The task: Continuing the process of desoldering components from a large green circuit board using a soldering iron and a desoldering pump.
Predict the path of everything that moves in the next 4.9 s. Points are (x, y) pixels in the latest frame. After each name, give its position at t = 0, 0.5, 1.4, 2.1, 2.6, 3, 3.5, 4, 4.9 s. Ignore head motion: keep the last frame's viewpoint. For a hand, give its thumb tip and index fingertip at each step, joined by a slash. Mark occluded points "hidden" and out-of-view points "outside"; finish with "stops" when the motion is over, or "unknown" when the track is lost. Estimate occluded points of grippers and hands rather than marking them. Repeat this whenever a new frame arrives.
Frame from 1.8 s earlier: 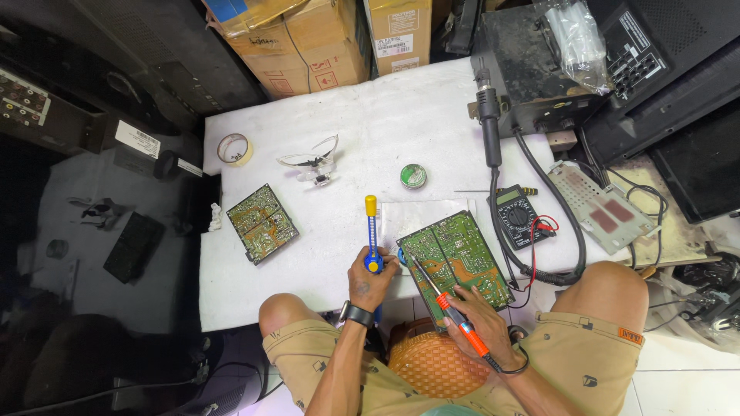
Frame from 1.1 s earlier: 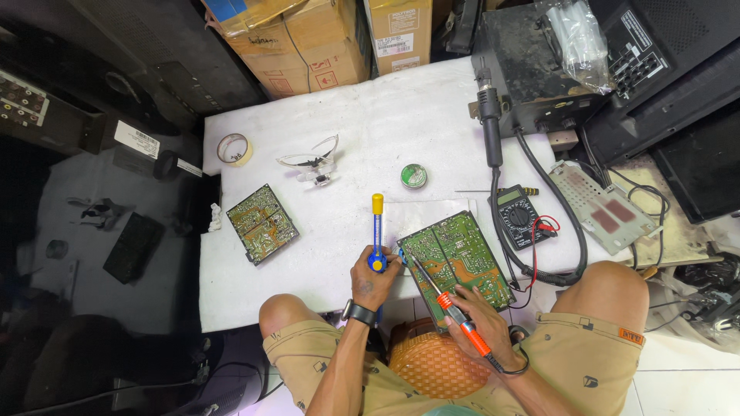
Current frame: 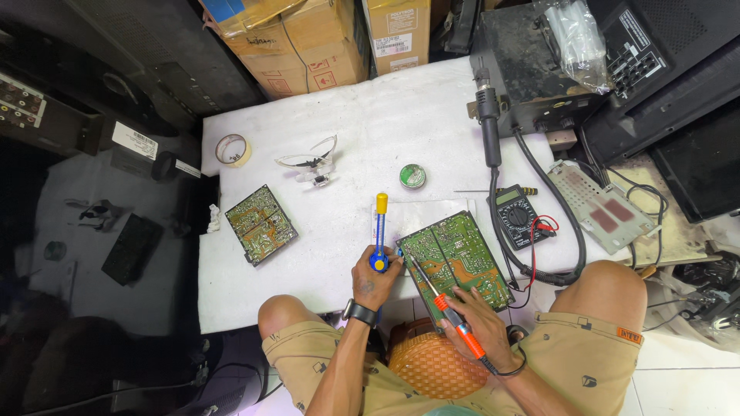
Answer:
blue and yellow desoldering pump: (379, 260) (380, 260) (367, 257) (393, 272) (444, 346) (452, 349) (335, 254) (345, 251) (347, 252)
orange soldering iron: (451, 314) (448, 317) (449, 318) (478, 310) (532, 302) (506, 323) (457, 313) (449, 316) (448, 315)
left hand: (399, 259)/(391, 256) (400, 259)/(392, 256) (386, 249)/(381, 251) (400, 281)/(387, 263) (433, 348)/(448, 325) (480, 351)/(472, 344) (342, 263)/(332, 240) (352, 261)/(340, 236) (356, 261)/(342, 238)
right hand: (444, 323)/(447, 302) (441, 323)/(444, 306) (441, 324)/(443, 305) (468, 317)/(475, 292) (528, 312)/(524, 282) (507, 337)/(498, 308) (450, 321)/(454, 295) (443, 328)/(446, 302) (441, 325)/(445, 300)

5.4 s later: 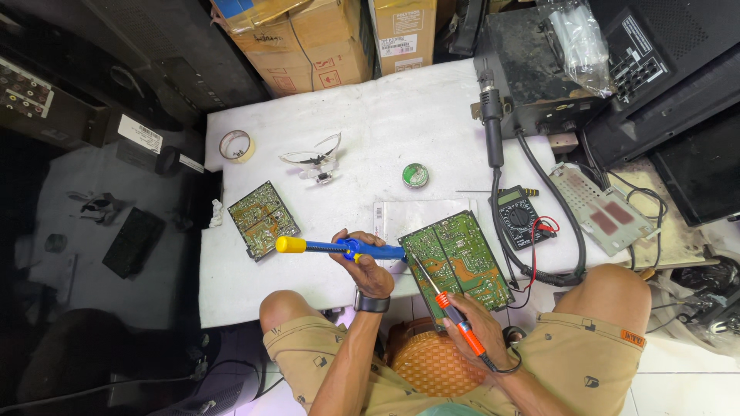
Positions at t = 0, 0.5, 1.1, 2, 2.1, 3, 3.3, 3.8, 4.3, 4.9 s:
blue and yellow desoldering pump: (351, 247) (352, 247) (385, 259) (388, 245) (388, 244) (467, 330) (461, 333) (393, 237) (373, 229) (378, 234)
orange soldering iron: (452, 312) (449, 313) (455, 315) (460, 311) (459, 310) (544, 285) (507, 294) (515, 274) (446, 314) (441, 313)
left hand: (360, 257)/(347, 234) (361, 256)/(346, 232) (407, 265)/(397, 245) (406, 248)/(403, 237) (407, 248)/(404, 239) (470, 322)/(463, 319) (498, 343)/(504, 325) (407, 237)/(399, 231) (395, 228)/(394, 226) (399, 231)/(395, 243)
right hand: (446, 323)/(449, 297) (442, 324)/(446, 299) (448, 324)/(451, 299) (453, 321)/(459, 297) (453, 321)/(459, 297) (549, 295)/(532, 267) (510, 301)/(498, 276) (511, 279)/(526, 259) (440, 325)/(448, 301) (433, 322)/(440, 300)

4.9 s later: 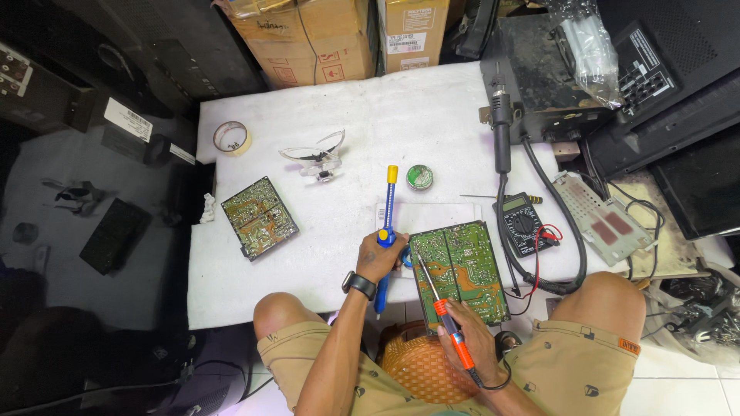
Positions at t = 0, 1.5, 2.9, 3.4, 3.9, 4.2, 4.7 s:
blue and yellow desoldering pump: (385, 238) (368, 222) (452, 342) (464, 375) (415, 269) (388, 242) (384, 241)
orange soldering iron: (447, 321) (449, 321) (557, 322) (514, 341) (575, 273) (457, 314) (450, 321)
left hand: (407, 236)/(402, 248) (384, 226)/(368, 205) (460, 333)/(448, 332) (508, 375)/(506, 371) (443, 270)/(435, 265) (411, 241)/(409, 240) (407, 241)/(405, 242)
right hand: (439, 330)/(447, 308) (439, 330)/(448, 307) (558, 340)/(549, 299) (515, 351)/(502, 323) (564, 282)/(578, 258) (449, 326)/(457, 299) (441, 332)/(451, 305)

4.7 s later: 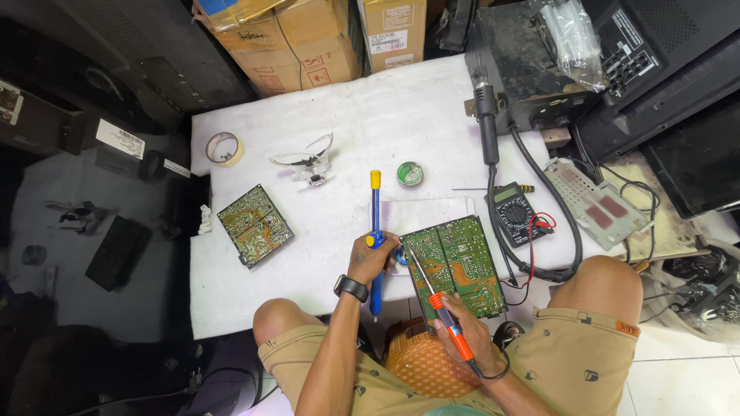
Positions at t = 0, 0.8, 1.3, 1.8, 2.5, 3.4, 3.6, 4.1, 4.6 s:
blue and yellow desoldering pump: (375, 240) (377, 241) (376, 241) (377, 240) (378, 241) (373, 220) (377, 219) (349, 253) (385, 246)
orange soldering iron: (445, 315) (441, 316) (440, 316) (441, 316) (440, 315) (441, 315) (440, 313) (467, 310) (465, 305)
left hand: (397, 239)/(396, 241) (398, 238)/(397, 242) (398, 238)/(398, 242) (398, 238)/(399, 243) (398, 238)/(398, 241) (387, 226)/(373, 202) (393, 228)/(380, 204) (379, 249)/(358, 237) (405, 248)/(403, 242)
right hand: (437, 327)/(445, 300) (432, 325)/(439, 303) (432, 327)/(440, 301) (432, 326)/(439, 303) (431, 325)/(437, 302) (431, 323)/(439, 299) (431, 324)/(439, 299) (458, 317)/(467, 293) (458, 315)/(469, 291)

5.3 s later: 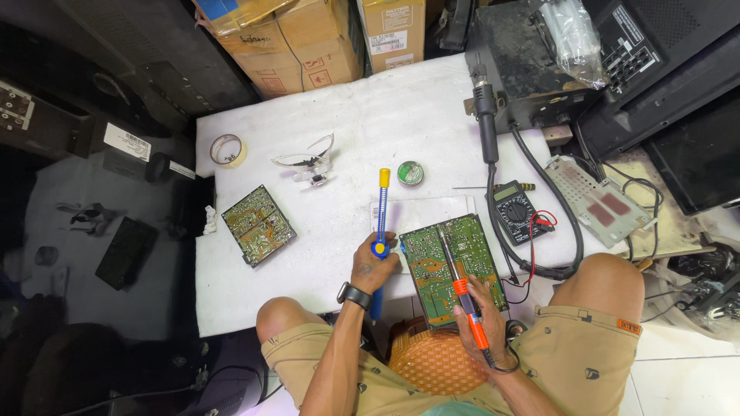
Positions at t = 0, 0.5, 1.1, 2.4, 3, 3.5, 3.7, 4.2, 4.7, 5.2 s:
orange soldering iron: (466, 302) (451, 310) (448, 309) stops
left hand: (396, 254)/(394, 238) (395, 248)/(393, 243) (386, 245)/(383, 239) (401, 247)/(398, 241) (403, 245)/(399, 240) (404, 245)/(400, 239) (403, 245)/(399, 238) (395, 236)/(392, 229) stops
right hand: (457, 310)/(469, 287) (445, 319)/(451, 296) (442, 318)/(447, 295) stops

